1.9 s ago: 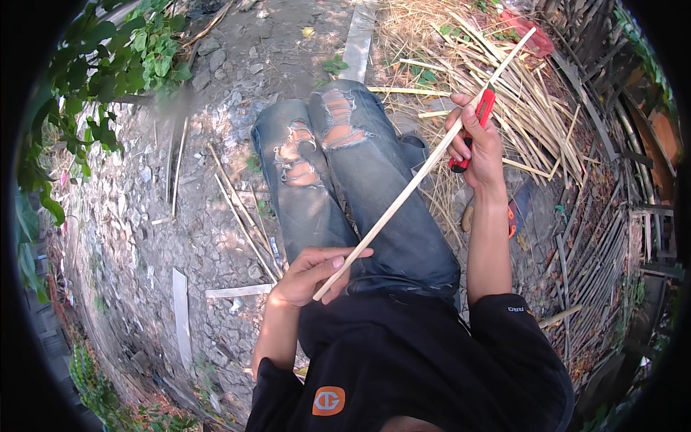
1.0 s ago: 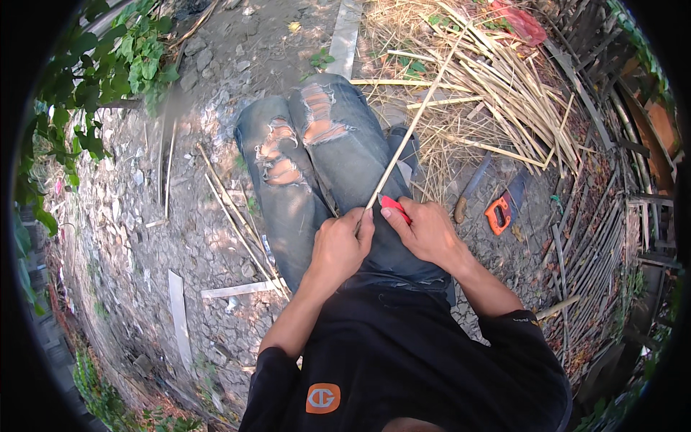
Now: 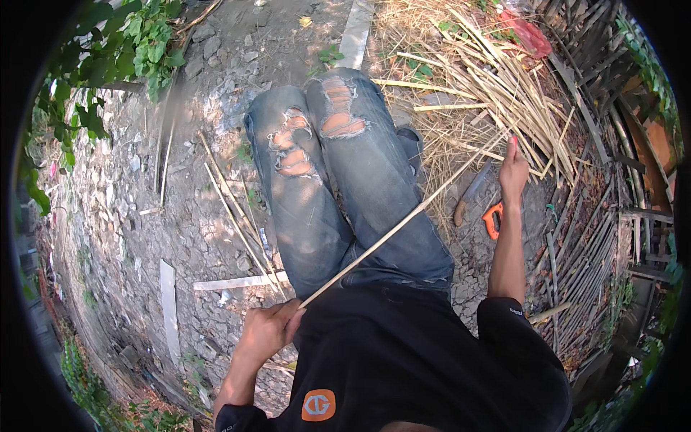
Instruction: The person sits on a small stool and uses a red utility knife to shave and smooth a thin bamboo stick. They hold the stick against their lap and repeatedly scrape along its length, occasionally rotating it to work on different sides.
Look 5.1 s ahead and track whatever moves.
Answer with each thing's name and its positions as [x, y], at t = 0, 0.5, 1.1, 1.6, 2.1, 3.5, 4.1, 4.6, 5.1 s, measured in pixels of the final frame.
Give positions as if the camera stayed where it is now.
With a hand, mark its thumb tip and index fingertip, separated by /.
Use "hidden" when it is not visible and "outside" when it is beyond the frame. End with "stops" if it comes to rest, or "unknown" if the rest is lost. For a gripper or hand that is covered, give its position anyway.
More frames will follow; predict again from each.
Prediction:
long thin bamboo stick: [416, 212] [396, 107] [420, 99] [405, 133] [408, 215] [431, 124] [392, 176] [415, 197] [414, 128]
red utility knife: [514, 145] [495, 134] [393, 198] [398, 183] [555, 118] [405, 205] [397, 206] [565, 171] [429, 194]
left hand: [300, 310]/[297, 300] [340, 234]/[345, 238] [370, 204]/[373, 207] [338, 245]/[339, 245] [291, 315]/[293, 313] [378, 217]/[373, 216] [328, 289]/[325, 281] [325, 308]/[325, 302] [365, 232]/[366, 226]
right hand: [511, 139]/[506, 164] [493, 134]/[490, 159] [380, 202]/[403, 205] [385, 187]/[409, 190] [550, 109]/[544, 135] [393, 206]/[413, 215] [384, 208]/[406, 215] [577, 150]/[555, 157] [416, 193]/[424, 199]

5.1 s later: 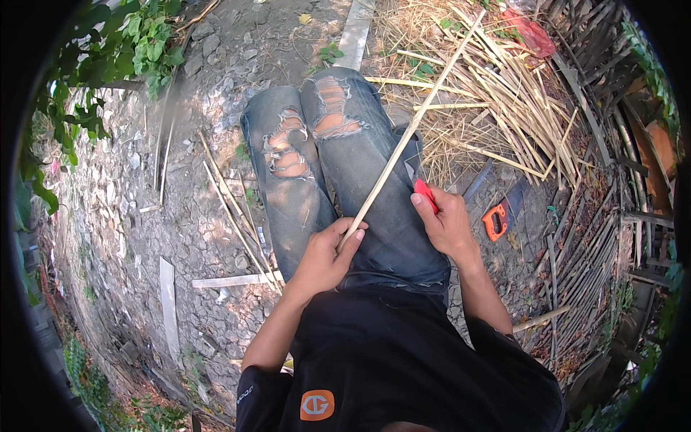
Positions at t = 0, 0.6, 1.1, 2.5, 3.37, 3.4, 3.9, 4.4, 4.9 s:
long thin bamboo stick: [411, 129] [412, 132] [398, 178] [448, 160] [418, 165] [417, 166] [415, 169] stops
red utility knife: [426, 197] [396, 197] [538, 144] [475, 137] [439, 132] [438, 132] [435, 137] stops
small metal caliper: [262, 241] [262, 241] [262, 241] [262, 241] [262, 241] [262, 241] [266, 250] stops
left hand: [360, 234]/[362, 228] [357, 227]/[363, 231] [315, 294]/[320, 291] [383, 263]/[379, 243] [269, 258]/[263, 252] [268, 258]/[263, 253] [285, 259]/[281, 256] [278, 262]/[267, 259] [278, 251]/[272, 249]
right hand: [413, 196]/[421, 202] [383, 199]/[404, 210] [538, 138]/[530, 162] [450, 117]/[442, 134] [406, 121]/[411, 137] [405, 122]/[410, 137] [401, 125]/[406, 143] [398, 121]/[404, 138] [398, 124]/[402, 144]

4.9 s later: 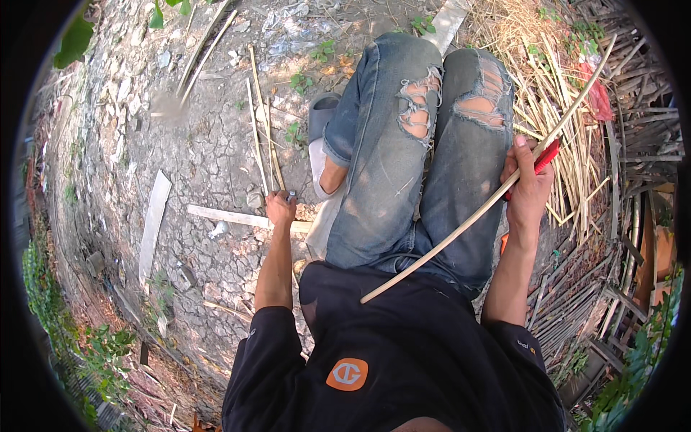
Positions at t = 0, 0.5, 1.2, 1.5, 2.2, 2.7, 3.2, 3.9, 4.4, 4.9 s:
long thin bamboo stick: [513, 179] [513, 181] [512, 180] [512, 182] [511, 181] [511, 181] [533, 192] [548, 177] [537, 146] [516, 151]
red utility knife: [542, 161] [542, 163] [540, 164] [541, 166] [540, 164] [540, 165] [567, 175] [562, 185] [483, 201] [474, 194]
small metal caliper: [290, 197] [293, 191] [291, 192] [292, 193] [293, 190] [287, 181] stops
left hand: [293, 198]/[287, 194] [284, 173]/[285, 170] [290, 206]/[281, 198] [292, 205]/[286, 202] [281, 192]/[289, 185] [275, 181]/[276, 173] [314, 176]/[314, 167] [450, 234]/[457, 206] [443, 204]/[452, 186] [402, 219]/[426, 198]
right hand: [520, 137]/[512, 154] [518, 139]/[510, 154] [519, 139]/[514, 155] [522, 141]/[515, 155] [519, 141]/[511, 156] [515, 143]/[510, 158] [552, 150]/[544, 157] [550, 166]/[536, 166] [478, 205]/[482, 214] [463, 199]/[473, 209]

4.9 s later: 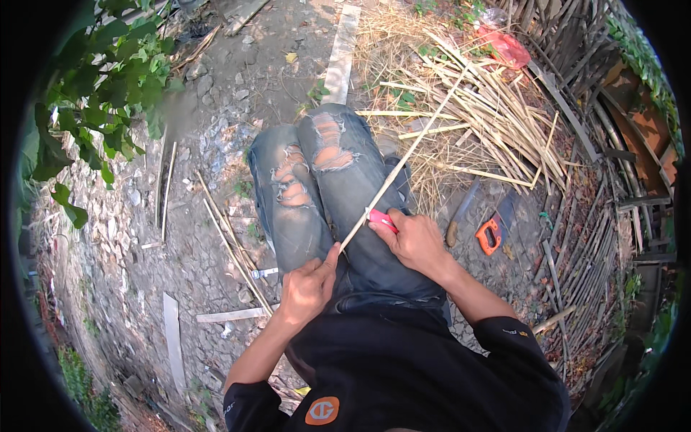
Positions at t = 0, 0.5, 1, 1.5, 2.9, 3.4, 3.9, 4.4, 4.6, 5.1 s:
long thin bamboo stick: [402, 163] [384, 151] [375, 119] [380, 129] [274, 30] [289, 52] [312, 60] [300, 55] [315, 53] [332, 53]
red utility knife: [383, 220] [403, 159] [449, 132] [389, 149] [307, 56] [305, 91] [338, 50] [444, 20] [399, 34] [356, 39]
left hand: [330, 269]/[338, 244] [301, 290]/[305, 266] [318, 260]/[315, 239] [315, 260]/[315, 238] [269, 83]/[272, 70] [281, 100]/[282, 88] [300, 107]/[301, 98] [286, 126]/[290, 106] [299, 119]/[302, 103] [320, 116]/[322, 102]
right hand: [371, 230]/[393, 232] [389, 162]/[411, 173] [406, 137]/[414, 109] [369, 155]/[374, 145] [294, 58]/[317, 66] [296, 95]/[318, 95] [327, 50]/[349, 61] [426, 16]/[430, 28] [374, 41]/[383, 31] [334, 49]/[344, 53]

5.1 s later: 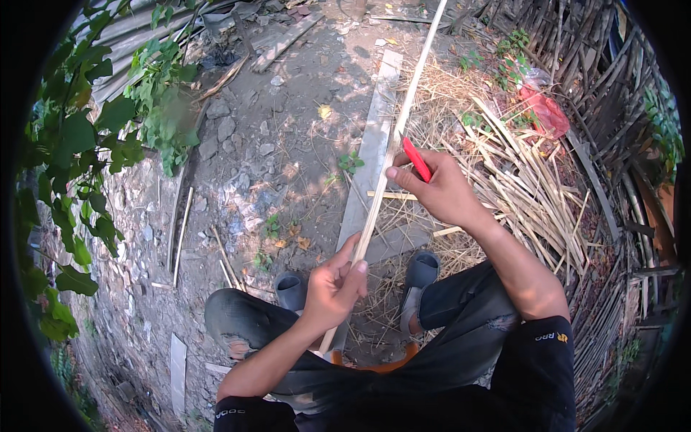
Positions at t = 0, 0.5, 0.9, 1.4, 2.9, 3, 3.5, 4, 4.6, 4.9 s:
long thin bamboo stick: [384, 176] [329, 159] [253, 297] [348, 267] [314, 262] [312, 264] [312, 264] [321, 300] [416, 317] [417, 325]
red utility knife: [417, 161] [366, 211] [395, 186] [356, 259] [430, 147] [385, 201] [337, 223] [517, 101] [470, 165] [449, 195]
left hand: [363, 266]/[364, 237] [364, 258]/[356, 230] [330, 314]/[335, 302] [337, 312]/[331, 286] [307, 283]/[324, 271] [307, 279]/[323, 268] [312, 278]/[324, 264] [316, 318]/[330, 301] [415, 325]/[426, 307] [280, 325]/[277, 313]
right hand: [389, 175]/[398, 175] [349, 225]/[352, 213] [405, 194]/[393, 180] [379, 249]/[361, 239] [424, 150]/[440, 173] [372, 204]/[392, 213] [333, 232]/[359, 224] [512, 101]/[519, 122] [444, 167]/[439, 172] [426, 201]/[426, 203]

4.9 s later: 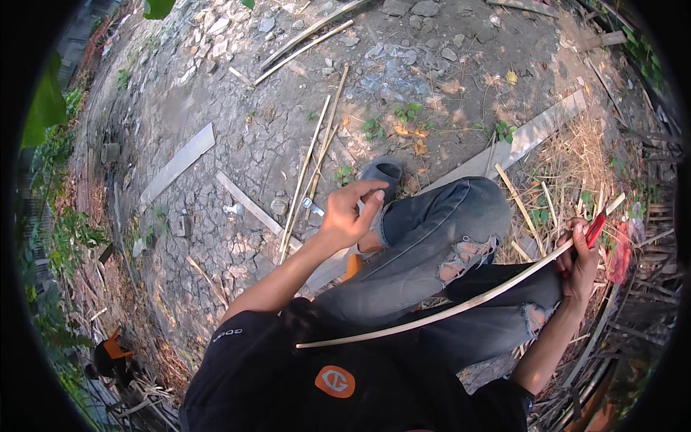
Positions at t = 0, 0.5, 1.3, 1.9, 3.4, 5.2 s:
long thin bamboo stick: [486, 297] [486, 296] [485, 296] [500, 277] [530, 201] [493, 190]
red utility knife: [592, 233] [587, 227] [586, 230] [586, 229] [603, 179] [533, 192]
left hand: [380, 198]/[382, 184] [318, 211]/[306, 212] [311, 210]/[304, 211] [334, 169]/[334, 167] [521, 216]/[522, 197] [515, 184]/[520, 176]
right hand: [581, 222]/[572, 222] [574, 217]/[568, 222] [573, 218]/[565, 221] [573, 217]/[559, 223] [588, 159]/[582, 178] [527, 192]/[528, 205]

